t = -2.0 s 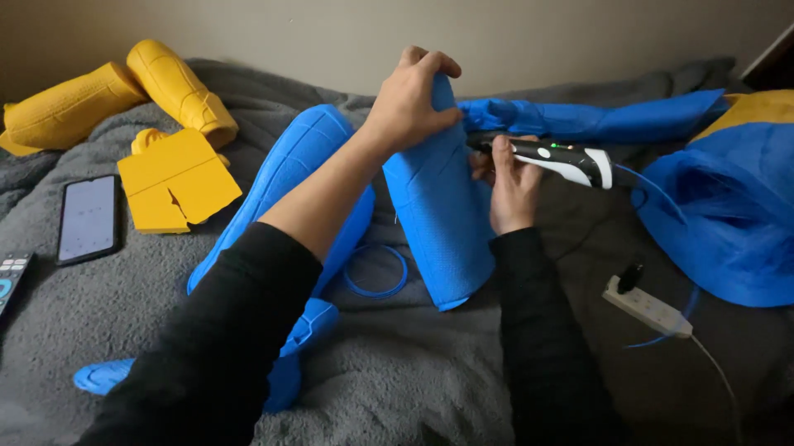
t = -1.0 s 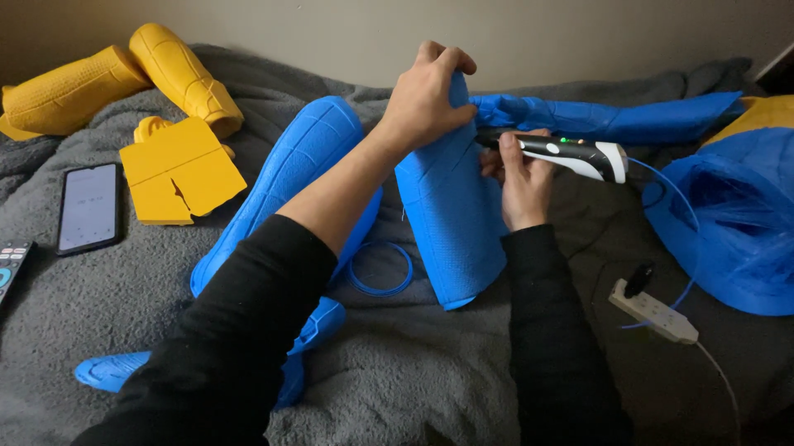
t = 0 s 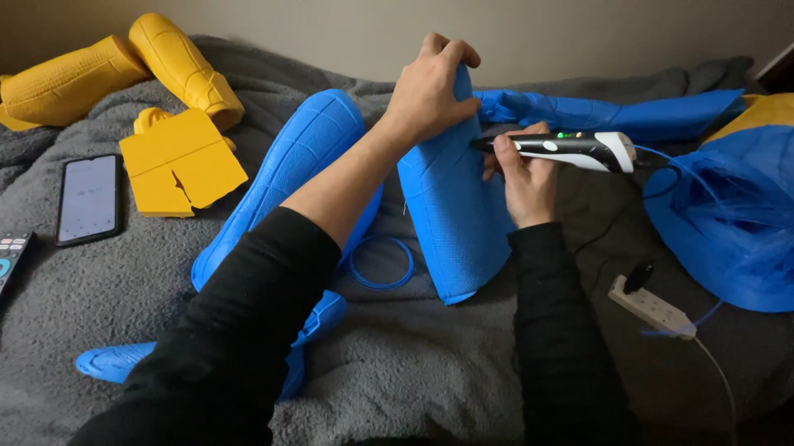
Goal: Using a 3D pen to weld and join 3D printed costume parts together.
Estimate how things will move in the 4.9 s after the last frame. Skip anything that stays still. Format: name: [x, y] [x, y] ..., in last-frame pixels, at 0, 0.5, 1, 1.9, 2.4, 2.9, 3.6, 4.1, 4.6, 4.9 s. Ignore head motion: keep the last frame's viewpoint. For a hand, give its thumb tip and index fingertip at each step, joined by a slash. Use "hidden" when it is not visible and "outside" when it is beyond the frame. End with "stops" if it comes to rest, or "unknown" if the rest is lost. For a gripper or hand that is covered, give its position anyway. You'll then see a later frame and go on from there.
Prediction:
left hand: [473, 101]/[473, 56] [471, 102]/[473, 56] [471, 105]/[474, 57] [471, 107]/[473, 57] [470, 105]/[472, 55] [472, 106]/[475, 57] [462, 113]/[466, 64] [457, 113]/[457, 65] [462, 113]/[465, 63] [472, 113]/[475, 63]

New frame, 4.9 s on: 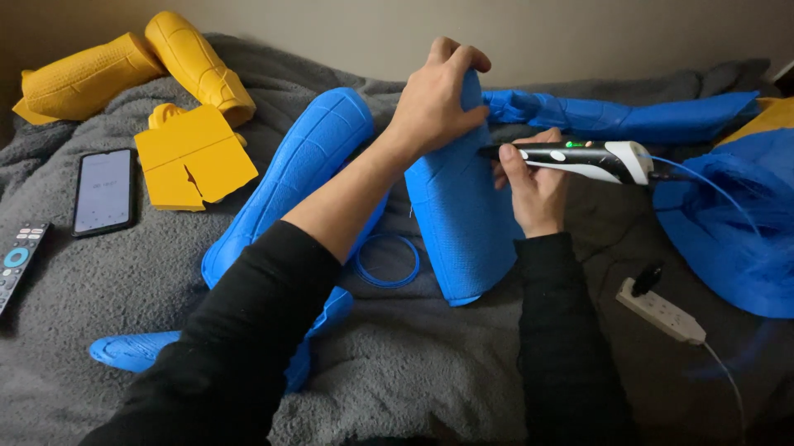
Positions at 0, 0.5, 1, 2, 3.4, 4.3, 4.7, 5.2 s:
black and white 3D pen: [574, 159] [573, 168] [568, 180] [572, 178] [587, 148] [586, 151] [593, 149] [589, 155]
left hand: [480, 110]/[484, 60] [487, 112]/[489, 63] [488, 110]/[491, 61] [490, 110]/[495, 61] [491, 106]/[495, 57] stops
right hand: [506, 147]/[517, 150] [501, 158]/[517, 159] [494, 168]/[517, 168] [499, 164]/[518, 165] [517, 134]/[531, 141] [515, 140]/[529, 146] [523, 133]/[537, 141] [518, 141]/[533, 146]

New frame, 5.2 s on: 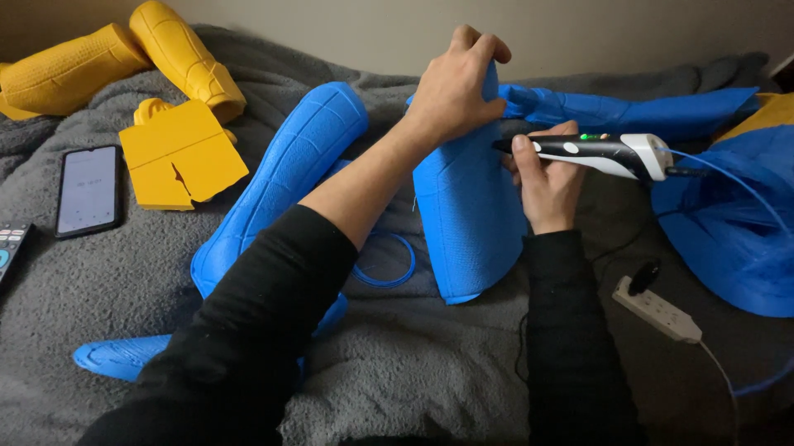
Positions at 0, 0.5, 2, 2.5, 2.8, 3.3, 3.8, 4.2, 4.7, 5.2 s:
black and white 3D pen: [589, 152] [596, 149] [580, 165] [574, 172] [569, 177] [582, 173] [581, 174] [572, 181] [572, 183] [588, 172]
right hand: [519, 138]/[533, 143] [524, 132]/[533, 142] [508, 150]/[527, 154] [500, 160]/[520, 159] [494, 164]/[515, 163] [507, 154]/[532, 153] [511, 154]/[530, 155] [502, 163]/[521, 162] [498, 168]/[516, 167] [516, 152]/[537, 152]

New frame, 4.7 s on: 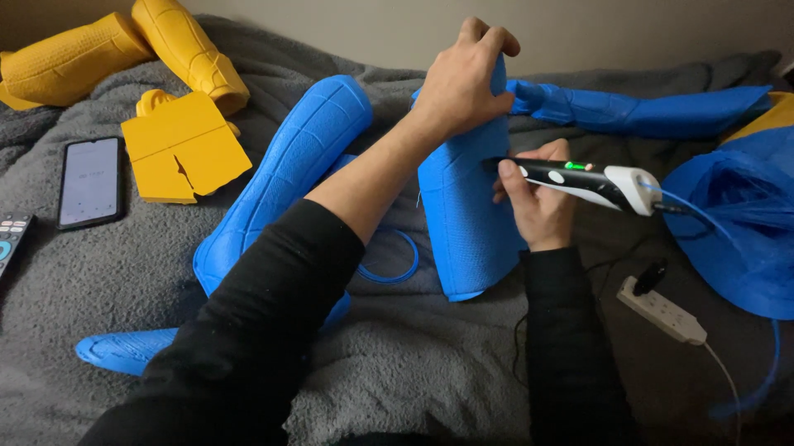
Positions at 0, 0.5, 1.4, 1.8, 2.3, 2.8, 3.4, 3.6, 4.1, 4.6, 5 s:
black and white 3D pen: [578, 180] [594, 169] [576, 189] [589, 181] [597, 170] [596, 169] [604, 161] [596, 171] [599, 170] [600, 165] [605, 162]
right hand: [503, 163]/[521, 163] [522, 148]/[543, 148] [503, 169]/[523, 166] [513, 162]/[534, 160] [526, 146]/[546, 147] [525, 146]/[544, 146] [537, 136]/[552, 140] [527, 146]/[545, 149] [531, 145]/[547, 147] [528, 142]/[546, 145] [537, 135]/[552, 141]

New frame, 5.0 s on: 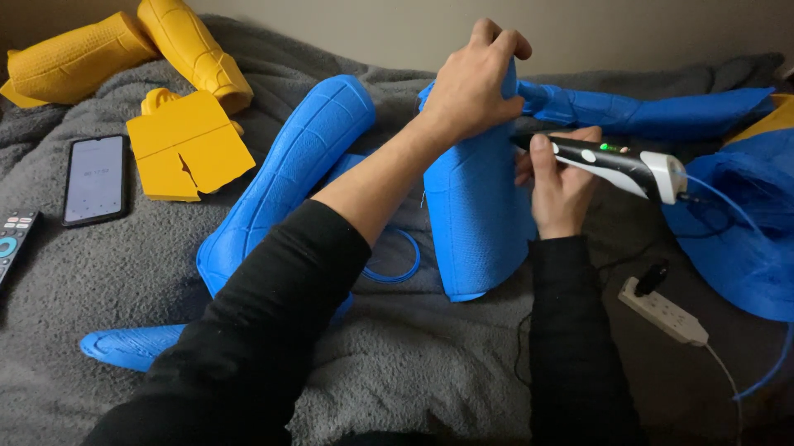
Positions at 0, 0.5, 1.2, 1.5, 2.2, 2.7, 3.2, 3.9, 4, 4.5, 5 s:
black and white 3D pen: [608, 162] [604, 166] [612, 156] [614, 172] [585, 312] [644, 321] [642, 195] [631, 196] [630, 197] [630, 202] [624, 204]
blue 3D printed thigh piece: [478, 188] [476, 189] [479, 188] [476, 190] [495, 178] [477, 215] stops
left hand: [516, 99]/[523, 46] [514, 100]/[521, 46] [518, 98]/[523, 46] [522, 99]/[517, 26] [476, 143]/[478, 57] [497, 155]/[480, 72] [504, 162]/[478, 88] [506, 166]/[480, 90] stops
right hand: [540, 135]/[555, 141] [531, 146]/[549, 150] [541, 133]/[552, 138] [554, 143]/[556, 148] [549, 289]/[532, 267] [616, 301]/[600, 284] [576, 171]/[578, 180] [564, 174]/[567, 184] [565, 174]/[567, 185] [558, 180]/[565, 190] [551, 184]/[562, 192]

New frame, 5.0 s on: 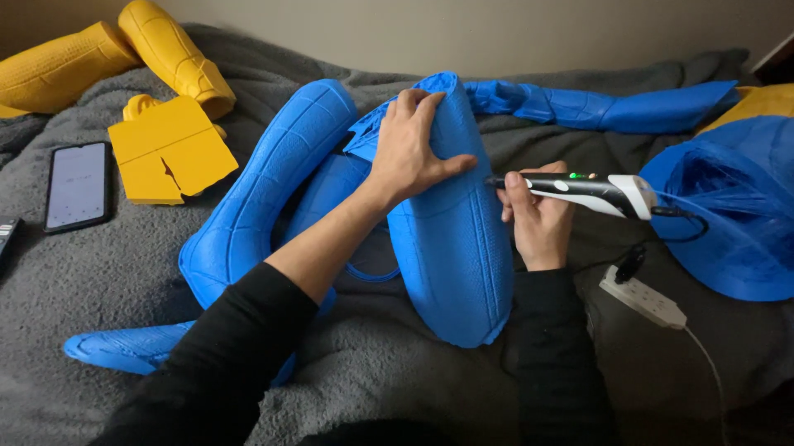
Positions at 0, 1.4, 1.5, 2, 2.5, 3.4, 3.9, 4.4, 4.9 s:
black and white 3D pen: [578, 191] [581, 172] [582, 168] [581, 163] [586, 167] [586, 187] [582, 198] [585, 199] [591, 190]
right hand: [511, 175]/[522, 182] [513, 159]/[523, 168] [513, 154]/[523, 165] [514, 152]/[524, 163] [519, 157]/[528, 168] [516, 173]/[529, 180] [510, 185]/[528, 190] [513, 186]/[530, 190] [521, 172]/[534, 179]

